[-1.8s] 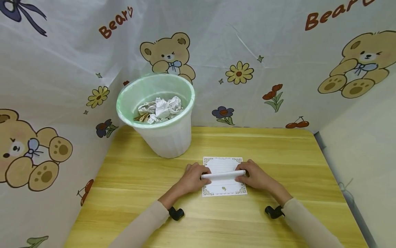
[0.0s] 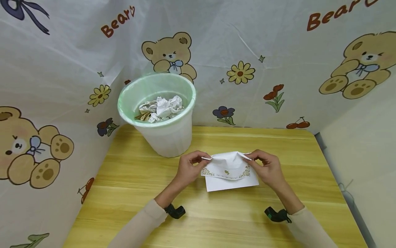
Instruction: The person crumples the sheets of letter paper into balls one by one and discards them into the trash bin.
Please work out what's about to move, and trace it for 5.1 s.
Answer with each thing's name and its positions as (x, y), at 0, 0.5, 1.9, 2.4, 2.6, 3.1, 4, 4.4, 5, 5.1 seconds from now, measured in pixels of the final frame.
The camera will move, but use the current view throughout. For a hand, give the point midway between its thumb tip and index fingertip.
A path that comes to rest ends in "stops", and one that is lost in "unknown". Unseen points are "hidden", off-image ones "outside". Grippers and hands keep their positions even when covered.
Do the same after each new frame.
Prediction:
white letter paper with ornate border: (230, 169) (225, 170) (224, 168) (222, 169) (221, 169) (220, 172) (221, 173) (222, 170) (220, 174) (221, 174)
left hand: (213, 160) (223, 162) (224, 160) (224, 162) stops
right hand: (249, 161) (234, 166) (233, 163) (232, 157) (230, 158) (229, 164) (230, 168) (228, 168) (228, 169) (232, 166)

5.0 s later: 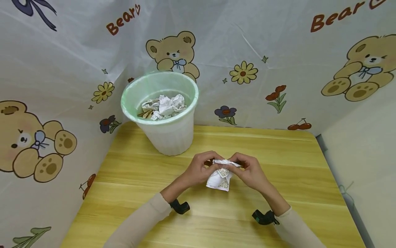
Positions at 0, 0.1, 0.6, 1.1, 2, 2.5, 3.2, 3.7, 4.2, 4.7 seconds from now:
white letter paper with ornate border: (222, 173) (222, 173) (222, 174) (222, 172) (224, 172) (223, 167) (224, 167) (223, 163) stops

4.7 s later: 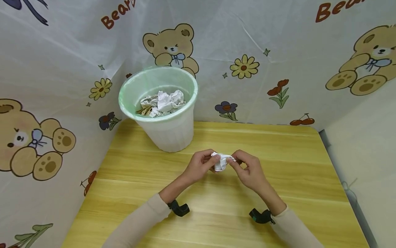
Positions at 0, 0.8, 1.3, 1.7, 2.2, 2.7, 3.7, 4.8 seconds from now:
white letter paper with ornate border: (222, 162) (222, 158) (225, 160) (225, 161) (226, 156) (229, 165) (227, 162) (225, 163)

